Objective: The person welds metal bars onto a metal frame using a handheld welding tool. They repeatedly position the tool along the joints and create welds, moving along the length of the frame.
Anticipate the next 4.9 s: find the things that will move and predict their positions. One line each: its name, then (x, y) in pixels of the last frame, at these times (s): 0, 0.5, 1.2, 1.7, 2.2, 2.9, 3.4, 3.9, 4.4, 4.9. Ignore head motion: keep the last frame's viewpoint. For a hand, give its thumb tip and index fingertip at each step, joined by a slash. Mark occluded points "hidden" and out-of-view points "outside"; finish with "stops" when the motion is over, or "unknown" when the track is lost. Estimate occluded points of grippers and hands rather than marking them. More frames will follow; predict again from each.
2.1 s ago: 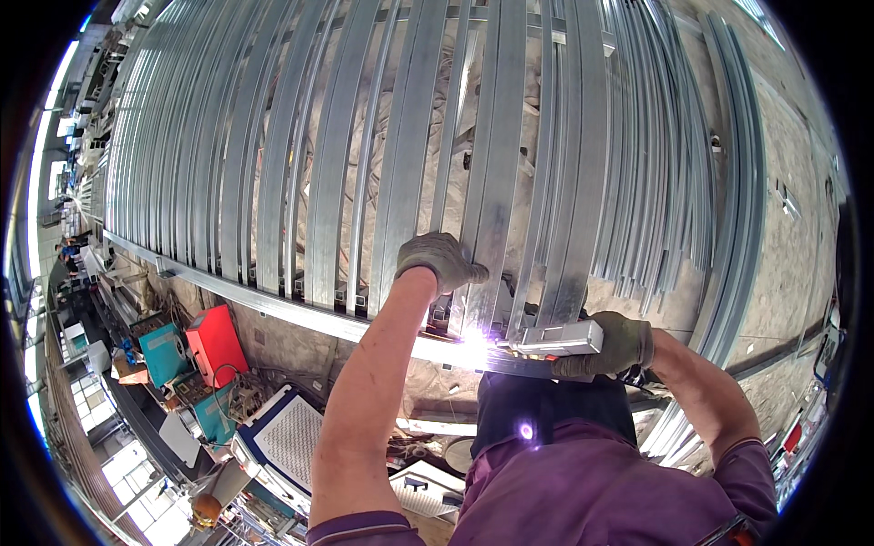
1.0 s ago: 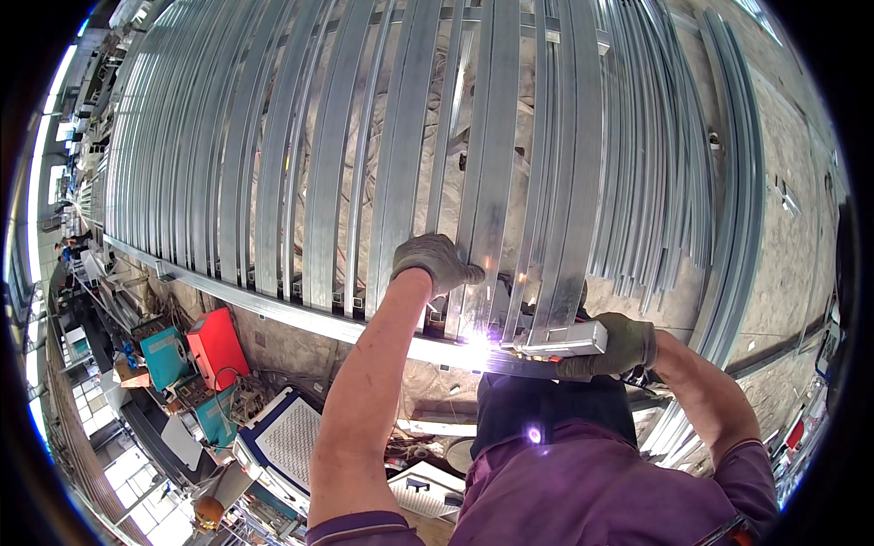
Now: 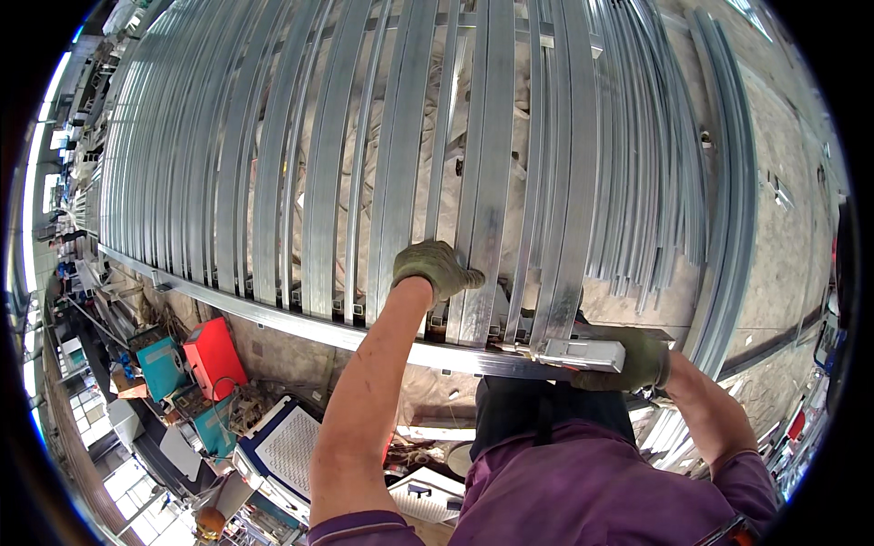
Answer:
silver handheld welding gun: (579, 355) (538, 336) (521, 330) (536, 360) (542, 368) (548, 362) (526, 333) (511, 332) stops
left hand: (482, 280)/(441, 271) (436, 238)/(408, 242) (454, 238)/(434, 245) (506, 264)/(418, 236) (508, 263)/(421, 235) (504, 266)/(426, 235) (346, 263)/(317, 257) (327, 282)/(297, 276) stops
right hand: (579, 386)/(573, 352) (532, 375)/(531, 343) (517, 369)/(515, 342) (535, 395)/(534, 364) (543, 403)/(538, 369) (544, 395)/(540, 365) (521, 373)/(518, 343) (507, 369)/(502, 339) (510, 370)/(504, 340) (515, 371)/(517, 345)

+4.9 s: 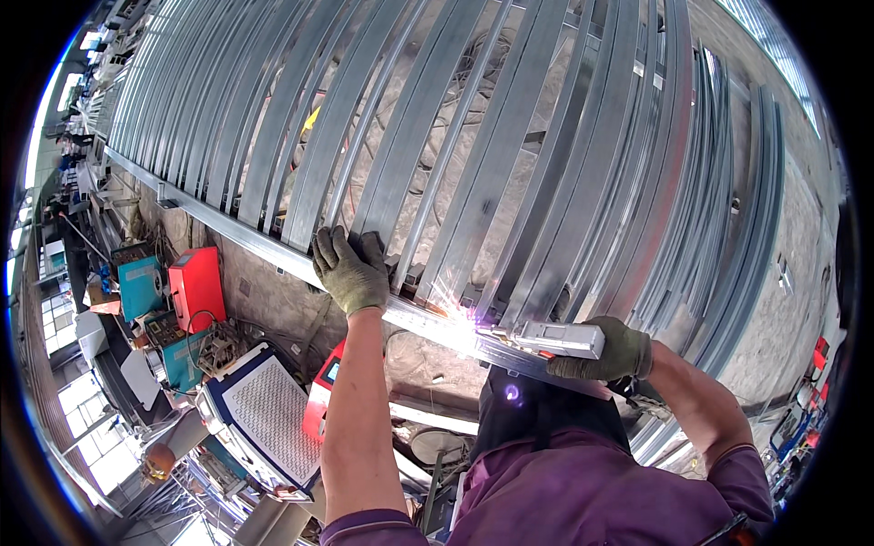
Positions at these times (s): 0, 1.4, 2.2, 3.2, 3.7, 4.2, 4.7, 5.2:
silver handheld welding gun: (560, 340) (568, 343) (575, 363) (536, 363) (536, 371) (543, 364) (519, 320) (503, 316)
left hand: (369, 237)/(338, 226) (367, 236)/(338, 226) (371, 238)/(343, 229) (505, 241)/(448, 189) (507, 250)/(446, 183) (503, 250)/(449, 181) (454, 242)/(430, 162) (457, 244)/(433, 161)
right hand: (556, 376)/(555, 350) (561, 379)/(558, 351) (558, 397)/(559, 368) (520, 397)/(526, 367) (524, 402)/(528, 366) (532, 396)/(535, 364) (509, 359)/(507, 326) (494, 353)/(490, 323)

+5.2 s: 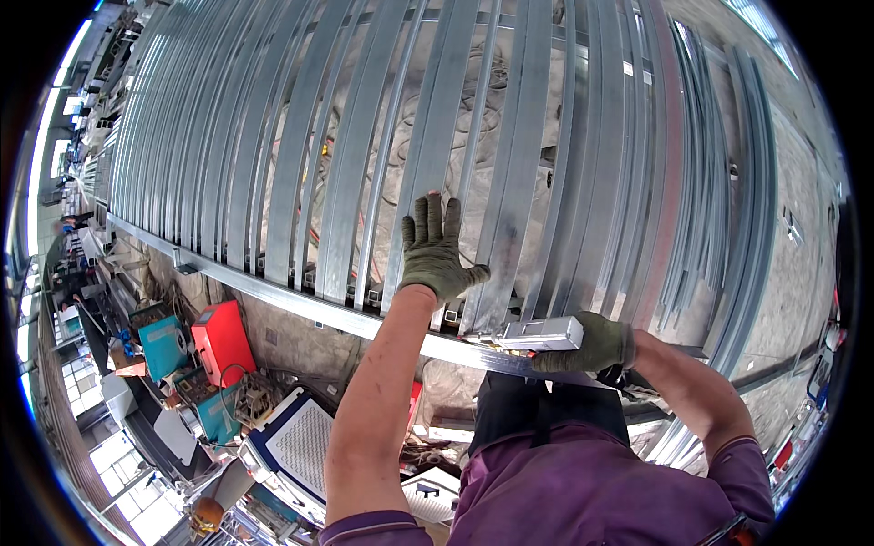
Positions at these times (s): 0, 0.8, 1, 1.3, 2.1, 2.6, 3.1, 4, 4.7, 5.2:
silver handheld welding gun: (541, 334) (539, 335) (538, 335) (539, 335) (542, 334) (545, 336) (548, 335) (553, 337) (557, 337) (560, 337)
right hand: (539, 370)/(530, 343) (539, 371)/(528, 342) (540, 372)/(530, 343) (540, 371)/(533, 343) (543, 373)/(541, 347) (544, 373)/(543, 347) (546, 375)/(543, 347) (551, 375)/(549, 344) (556, 375)/(557, 345) (560, 375)/(559, 346)

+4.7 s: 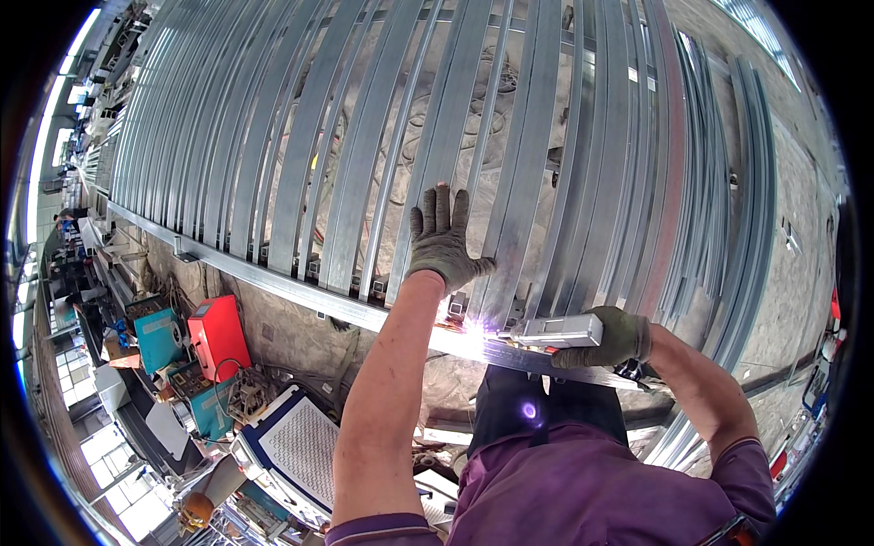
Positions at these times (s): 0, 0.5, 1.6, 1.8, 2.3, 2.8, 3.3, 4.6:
silver handheld welding gun: (560, 332) (563, 332) (569, 334) (571, 335) (574, 335) (577, 336) (580, 337) (592, 349)
right hand: (559, 369)/(559, 340) (563, 369)/(561, 341) (569, 370)/(568, 345) (571, 371)/(569, 346) (573, 371)/(567, 342) (577, 370)/(572, 346) (579, 373)/(574, 347) (587, 387)/(580, 360)

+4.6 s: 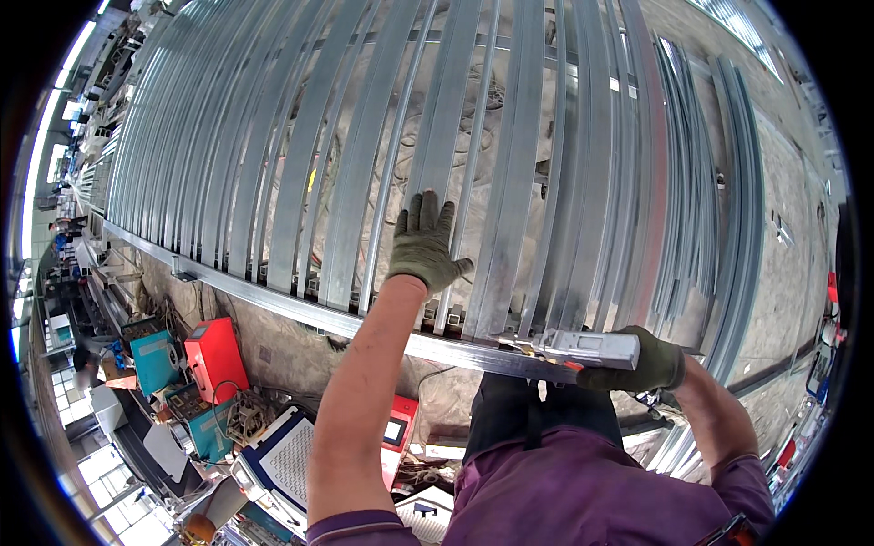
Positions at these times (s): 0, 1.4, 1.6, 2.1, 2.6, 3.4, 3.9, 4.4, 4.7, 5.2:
silver handheld welding gun: (589, 349) (519, 332) (519, 332) (522, 332) (524, 332) (530, 334) (567, 351) (602, 386) (610, 402) (599, 401)
left hand: (468, 265)/(444, 202) (462, 267)/(455, 225) (463, 268)/(456, 225) (463, 268)/(456, 226) (462, 268)/(456, 225) (461, 267)/(455, 225) (447, 265)/(437, 244) outside unknown
right hand: (586, 387)/(577, 362) (518, 366)/(510, 341) (518, 366)/(512, 341) (521, 367)/(512, 341) (523, 367)/(516, 342) (529, 369)/(523, 343) (560, 385)/(561, 353) (595, 418)/(593, 387) (604, 431)/(603, 400) (591, 429)/(588, 407)

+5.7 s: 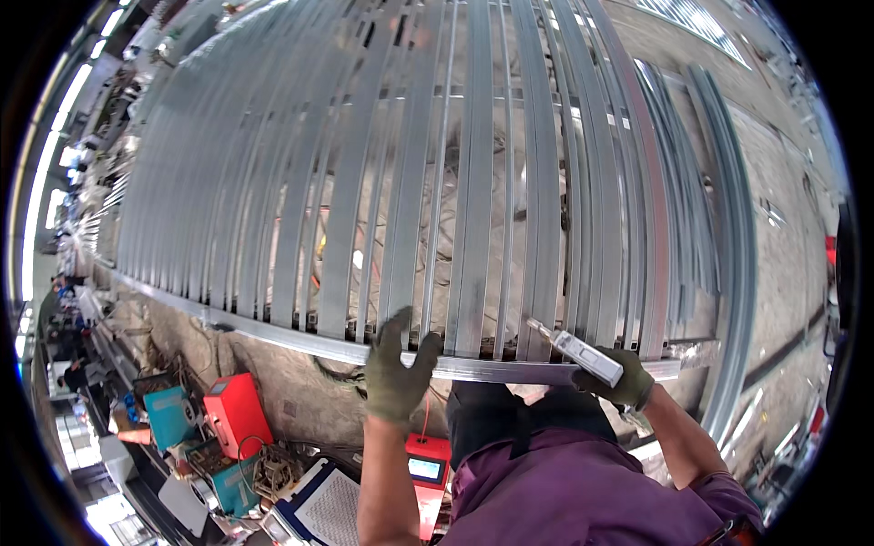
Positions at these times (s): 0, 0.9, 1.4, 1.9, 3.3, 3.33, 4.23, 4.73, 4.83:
silver handheld welding gun: (586, 358) (553, 318) (578, 319) (527, 338) (514, 349) (514, 349) (520, 349) stops
left hand: (429, 347)/(414, 317) (451, 331)/(429, 270) (447, 334)/(417, 265) (455, 328)/(425, 259) stops
right hand: (578, 386)/(581, 366) (539, 341)/(545, 318) (569, 344)/(568, 334) (531, 366)/(530, 354) (518, 375)/(519, 356) (518, 375)/(519, 356) (523, 376)/(525, 361) stops

